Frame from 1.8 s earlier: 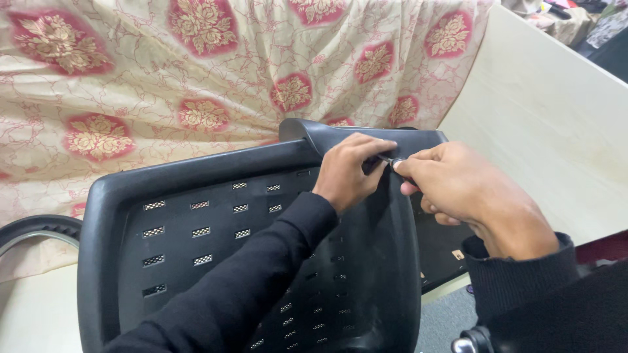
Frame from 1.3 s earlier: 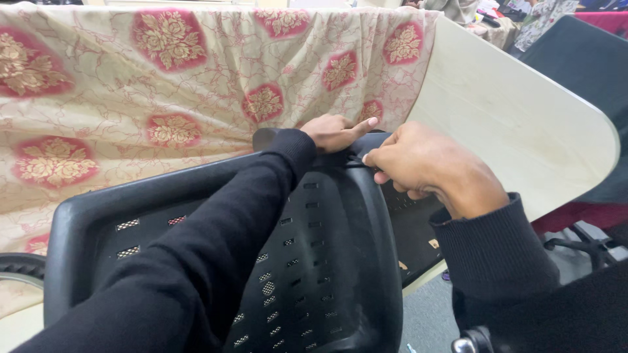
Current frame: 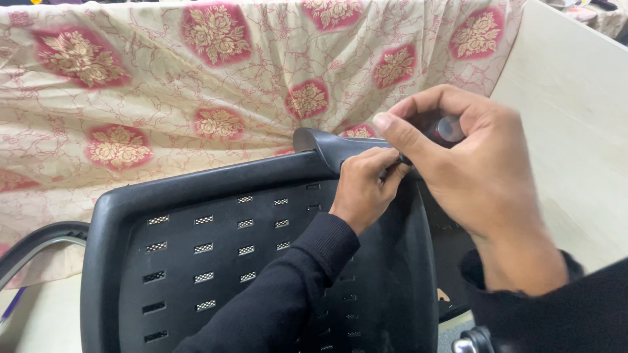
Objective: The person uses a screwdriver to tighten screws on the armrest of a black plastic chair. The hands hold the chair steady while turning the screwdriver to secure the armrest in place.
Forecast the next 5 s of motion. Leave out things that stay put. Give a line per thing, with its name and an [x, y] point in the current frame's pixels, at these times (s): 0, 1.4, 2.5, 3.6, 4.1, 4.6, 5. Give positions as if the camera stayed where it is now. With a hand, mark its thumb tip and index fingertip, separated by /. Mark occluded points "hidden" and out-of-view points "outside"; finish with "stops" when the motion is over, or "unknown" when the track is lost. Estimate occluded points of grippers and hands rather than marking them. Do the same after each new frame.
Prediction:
black and red screwdriver: [434, 133] [437, 163] [428, 158] [441, 143] [432, 134] [430, 143] [430, 143]
left hand: [408, 166]/[406, 157] [403, 173]/[397, 158] [397, 173]/[400, 158] [405, 169]/[400, 160] [401, 164]/[397, 155] stops
right hand: [389, 122]/[397, 123] [437, 131]/[430, 169] [440, 126]/[420, 170] [469, 103]/[430, 155] [470, 104]/[423, 140] [462, 113]/[422, 156] [460, 116]/[427, 143]

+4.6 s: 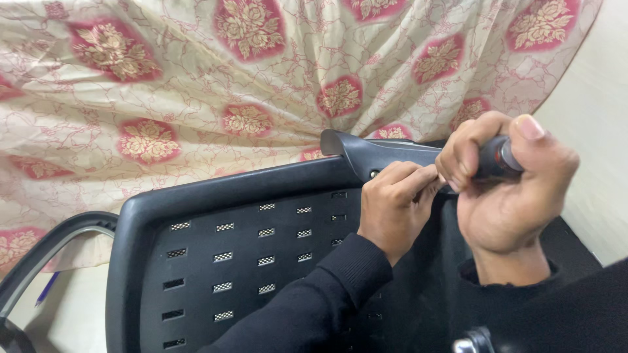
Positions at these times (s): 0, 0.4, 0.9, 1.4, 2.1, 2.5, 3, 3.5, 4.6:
black and red screwdriver: [491, 160] [489, 158] [495, 151] [495, 169] [495, 162] [485, 164] [504, 153] [495, 155] [478, 150]
left hand: [445, 179]/[441, 169] [440, 177]/[440, 165] [443, 176]/[437, 167] [442, 175]/[441, 166] [446, 179]/[442, 171] [438, 178]/[440, 165] [447, 176]/[439, 168] [444, 176]/[439, 169] [433, 188]/[436, 168]
right hand: [541, 127]/[476, 173] [536, 129]/[484, 157] [528, 118]/[478, 167] [555, 156]/[484, 168] [532, 120]/[474, 169] [542, 154]/[470, 161] [562, 118]/[486, 170] [558, 131]/[484, 153] [535, 132]/[463, 156]

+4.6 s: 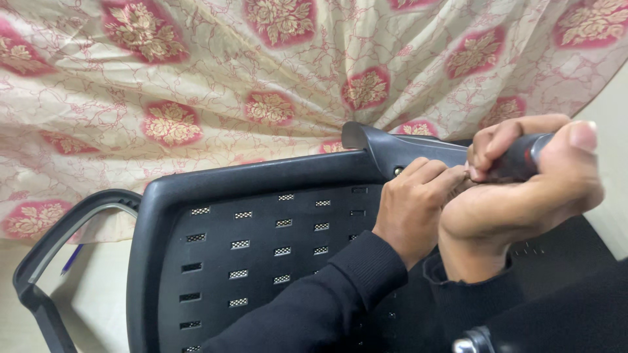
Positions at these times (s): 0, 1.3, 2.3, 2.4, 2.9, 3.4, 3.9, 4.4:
black and red screwdriver: [516, 159] [498, 185] [507, 195] [502, 197] [522, 196] [520, 198] [546, 173] [527, 185]
left hand: [459, 194]/[463, 173] [462, 194]/[460, 167] [461, 188]/[460, 175] [459, 186]/[458, 176] [468, 187]/[465, 176] [462, 183]/[460, 172] [468, 182]/[473, 168] [460, 184]/[466, 167]
right hand: [587, 144]/[497, 163] [560, 156]/[502, 179] [543, 179]/[486, 199] [542, 175]/[493, 202] [580, 211]/[517, 196] [577, 185]/[515, 192] outside/[551, 167] [600, 190]/[504, 192]

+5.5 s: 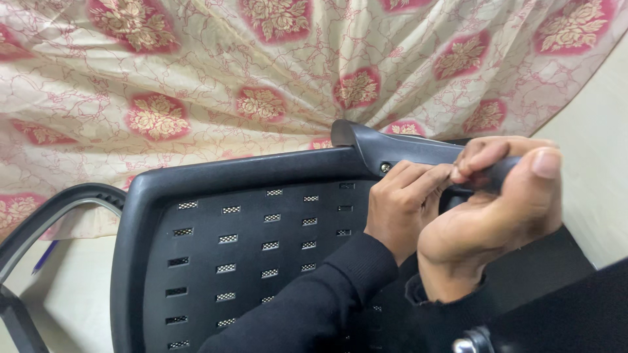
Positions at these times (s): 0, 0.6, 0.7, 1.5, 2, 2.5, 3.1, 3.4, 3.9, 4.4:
black and red screwdriver: [496, 175] [513, 179] [536, 173] [507, 181] [522, 175] [509, 174] [493, 178] [514, 165] [534, 168] [538, 171]
right hand: [543, 177]/[476, 178] [557, 163]/[500, 199] [576, 153]/[514, 202] [560, 185]/[483, 183] [574, 150]/[493, 182] [564, 183]/[492, 162] [538, 165]/[481, 190] [571, 144]/[497, 176] [485, 128]/[495, 160] [499, 127]/[495, 162]

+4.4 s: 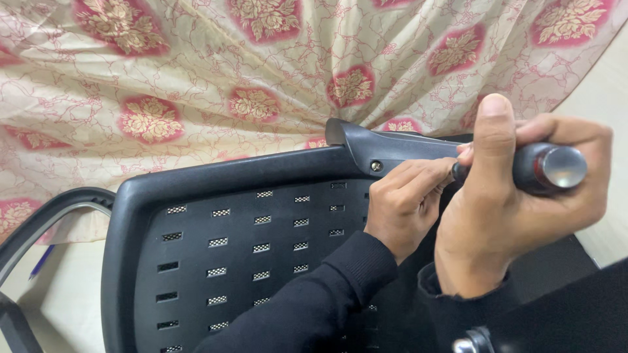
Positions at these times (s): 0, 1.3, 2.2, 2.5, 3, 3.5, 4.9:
black and red screwdriver: [528, 168] [523, 163] [508, 157] [516, 147] [534, 168] [556, 147] [518, 215]
right hand: [486, 122]/[484, 159] [471, 136]/[522, 133] [464, 124]/[472, 168] [468, 127]/[468, 159] [510, 105]/[497, 168] [503, 132]/[509, 169] [489, 187]/[471, 205]

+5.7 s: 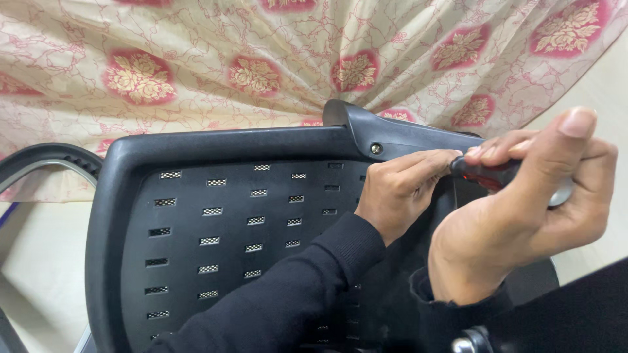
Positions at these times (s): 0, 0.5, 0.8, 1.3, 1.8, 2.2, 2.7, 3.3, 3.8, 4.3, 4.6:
black and red screwdriver: [500, 176] [503, 172] [502, 169] [508, 167] [490, 146] [476, 153] [483, 135] [469, 134] [477, 130] [492, 136] [476, 136]
left hand: [443, 171]/[455, 152] [446, 171]/[443, 136] [439, 166]/[449, 152] [442, 165]/[446, 151] [444, 160]/[445, 148] [438, 161]/[441, 153] [439, 156]/[438, 146] [433, 153]/[427, 148] [433, 154]/[433, 143] [429, 151]/[424, 149] [429, 154]/[426, 141]
right hand: [548, 148]/[497, 172] [527, 124]/[490, 176] [530, 125]/[489, 158] [560, 133]/[492, 168] [533, 118]/[479, 158] [521, 137]/[463, 162] [533, 102]/[466, 144] [560, 105]/[485, 139] [536, 126]/[451, 130] [543, 91]/[459, 145] [533, 134]/[447, 132]

